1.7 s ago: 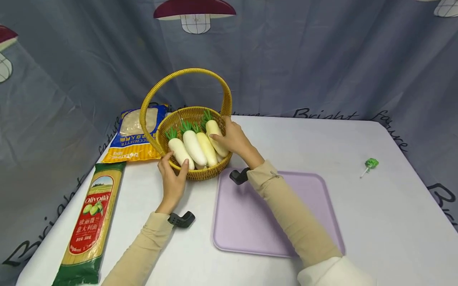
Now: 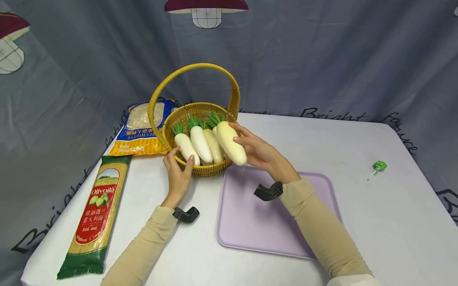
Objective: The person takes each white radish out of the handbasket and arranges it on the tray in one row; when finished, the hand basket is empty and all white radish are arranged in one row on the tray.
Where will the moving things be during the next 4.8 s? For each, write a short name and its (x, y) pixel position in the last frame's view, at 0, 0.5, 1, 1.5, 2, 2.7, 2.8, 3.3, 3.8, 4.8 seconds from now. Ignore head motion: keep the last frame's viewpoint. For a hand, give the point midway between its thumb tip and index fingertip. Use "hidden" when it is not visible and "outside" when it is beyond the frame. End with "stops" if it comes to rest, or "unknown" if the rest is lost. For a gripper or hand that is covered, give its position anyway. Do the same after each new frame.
pale yellowish radish: (231, 143) (250, 183) (243, 211) (232, 214) (234, 213) (242, 214) stops
right hand: (236, 131) (255, 175) (248, 204) (240, 212) (243, 211) (256, 199) (257, 197) (258, 167) (231, 140) (204, 135)

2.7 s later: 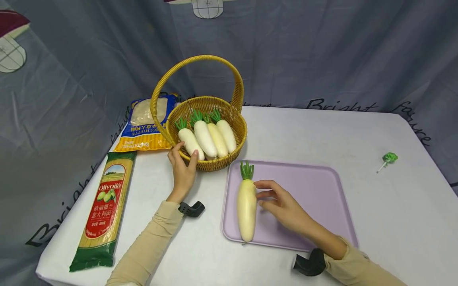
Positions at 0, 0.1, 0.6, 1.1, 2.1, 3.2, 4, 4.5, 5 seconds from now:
pale yellowish radish: (247, 209) (238, 210) stops
white radish: (205, 138) (205, 138) (205, 138) (205, 138) (205, 138) (205, 138) (212, 130) (231, 132) (269, 167)
right hand: (262, 195) (263, 193) (263, 162) (235, 135) (208, 130) (208, 131) (216, 122) (239, 125) (274, 164)

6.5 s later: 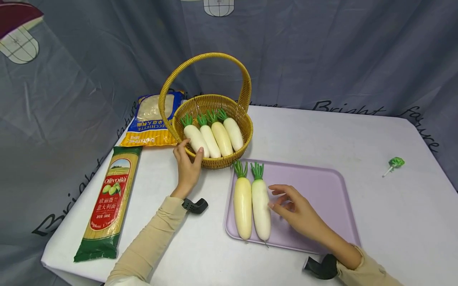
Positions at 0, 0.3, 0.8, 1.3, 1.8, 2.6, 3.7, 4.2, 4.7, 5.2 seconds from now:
white radish: (233, 133) (233, 133) (233, 133) (233, 133) (236, 137) (234, 133) (230, 126) (232, 124) (245, 127) (278, 166)
right hand: (273, 198) (278, 176) (258, 134) (238, 113) (236, 116) (239, 122) (232, 117) (235, 114) (254, 119) (285, 158)

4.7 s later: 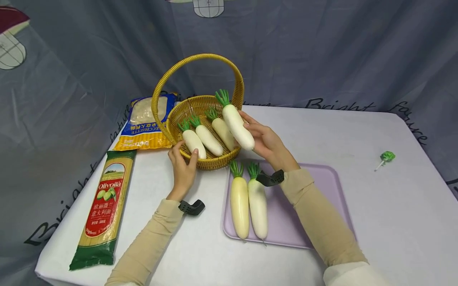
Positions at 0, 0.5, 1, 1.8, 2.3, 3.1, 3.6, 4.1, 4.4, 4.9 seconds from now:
white radish: (238, 127) (272, 164) (278, 197) (276, 209) stops
right hand: (247, 119) (279, 156) (282, 190) (281, 194) (288, 187) (291, 170) (257, 129) (239, 111) (234, 105) (227, 119)

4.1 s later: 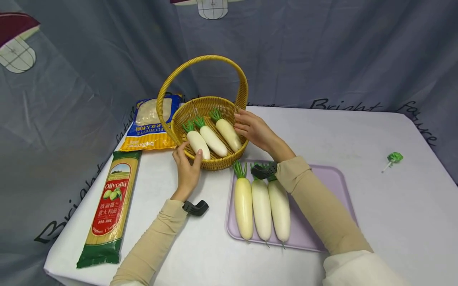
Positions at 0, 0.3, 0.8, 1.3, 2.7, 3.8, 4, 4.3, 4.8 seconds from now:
pale yellowish radish: (228, 134) (228, 134) (229, 135) (227, 134) (221, 132) (249, 134) (269, 146) (292, 171) (301, 206)
right hand: (243, 112) (238, 106) (231, 120) (233, 126) (226, 123) (258, 126) (278, 139) (301, 163) (310, 200)

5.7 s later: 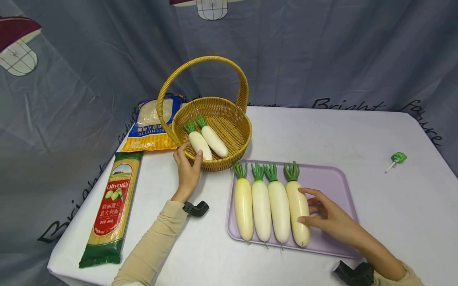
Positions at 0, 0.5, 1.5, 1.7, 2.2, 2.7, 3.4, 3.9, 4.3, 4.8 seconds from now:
pale yellowish radish: (298, 213) (298, 213) (295, 182) stops
right hand: (305, 204) (310, 197) (254, 141) (244, 128) (230, 115) (220, 121) (222, 136) (220, 136) (216, 134) (211, 134)

